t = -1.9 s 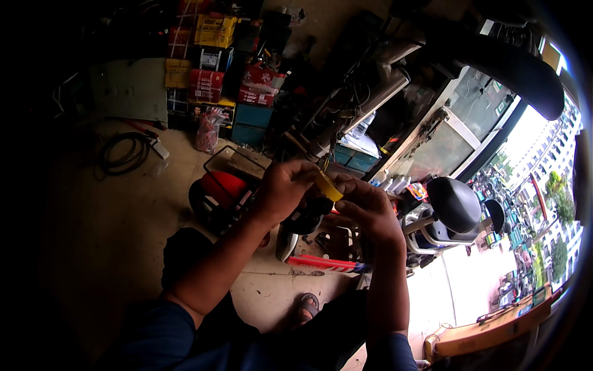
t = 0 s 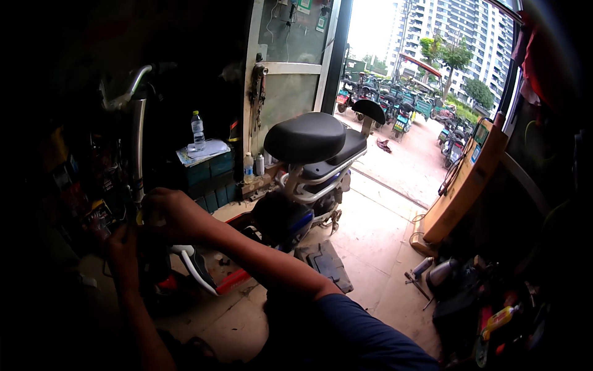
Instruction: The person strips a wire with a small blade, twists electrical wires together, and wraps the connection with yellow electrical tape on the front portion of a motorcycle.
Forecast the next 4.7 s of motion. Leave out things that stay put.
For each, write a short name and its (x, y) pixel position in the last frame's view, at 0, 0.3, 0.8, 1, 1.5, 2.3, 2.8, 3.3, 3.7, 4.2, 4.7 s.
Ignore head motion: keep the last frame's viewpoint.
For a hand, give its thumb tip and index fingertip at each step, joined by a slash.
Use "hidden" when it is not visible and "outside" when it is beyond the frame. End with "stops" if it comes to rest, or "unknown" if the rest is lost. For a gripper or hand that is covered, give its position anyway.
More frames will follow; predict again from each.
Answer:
yellow electrical tape roll: (140, 215) (143, 214) (144, 213) (146, 216) (143, 221) (140, 227) (146, 231) (152, 235) (172, 246) (227, 251) (222, 271)
bunch of thin electrical wires: hidden hidden hidden hidden hidden (135, 214) (140, 214) (147, 218) (145, 224) (149, 216) (168, 228)
left hand: (134, 228)/(138, 227) (130, 227)/(134, 220) (118, 221)/(121, 217) (119, 223)/(123, 222) (124, 227)/(128, 226) (140, 229)/(139, 228) (145, 223)/(147, 223) (155, 220)/(158, 221) (143, 223)/(148, 223) (140, 222)/(148, 217) (140, 225)/(142, 219)
right hand: (150, 231)/(148, 218) (150, 226)/(147, 210) (144, 224)/(143, 210) (144, 226)/(144, 211) (148, 227)/(145, 211) (148, 226)/(144, 211) (147, 231)/(148, 221) (156, 243)/(156, 235) (174, 252)/(176, 247) (225, 259)/(218, 248) (201, 214)/(194, 207)

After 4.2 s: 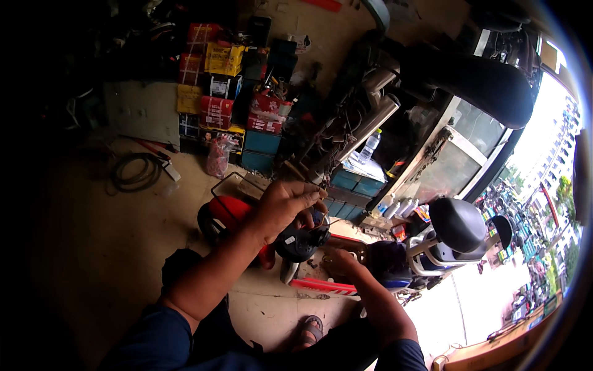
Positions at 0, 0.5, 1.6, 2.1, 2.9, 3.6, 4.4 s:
yellow electrical tape roll: (328, 260) (309, 271) stops
bunch of thin electrical wires: (324, 197) (323, 214) (319, 212) (320, 209) (323, 206) (300, 197) (304, 198)
left hand: (315, 195)/(321, 196) (316, 198)/(318, 195) (309, 224)/(315, 214) (312, 230)/(313, 223) (310, 223)/(313, 217) (287, 205)/(290, 202) (265, 208)/(277, 203)
right hand: (321, 265)/(321, 252) (350, 223)/(348, 213) (323, 224)/(323, 220) (339, 200)/(348, 187) (350, 196)/(339, 196) (340, 200)/(334, 196) (329, 266)/(334, 263)

